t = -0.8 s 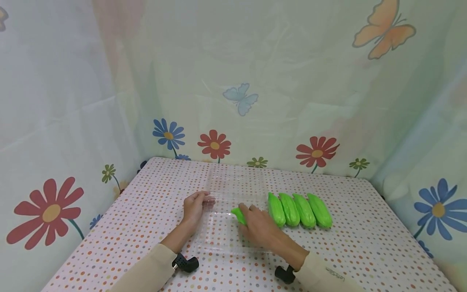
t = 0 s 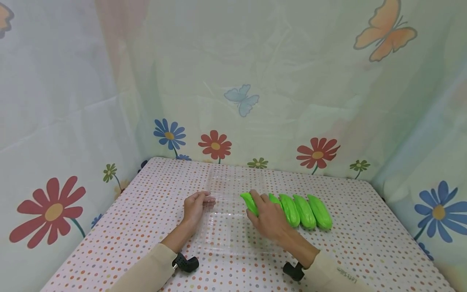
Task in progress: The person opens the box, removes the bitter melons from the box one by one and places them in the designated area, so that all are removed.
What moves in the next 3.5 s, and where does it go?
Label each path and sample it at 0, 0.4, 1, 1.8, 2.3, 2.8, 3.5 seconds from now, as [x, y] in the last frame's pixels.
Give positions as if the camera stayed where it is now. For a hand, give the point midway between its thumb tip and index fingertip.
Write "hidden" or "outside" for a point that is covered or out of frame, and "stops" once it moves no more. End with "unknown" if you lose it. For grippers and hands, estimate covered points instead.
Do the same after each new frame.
green bitter melon: [253, 207] [262, 200] [282, 196] [303, 193] [319, 190] [330, 191] [336, 202]
right hand: [259, 201] [269, 194] [289, 189] [312, 186] [326, 182] [337, 185] [344, 193]

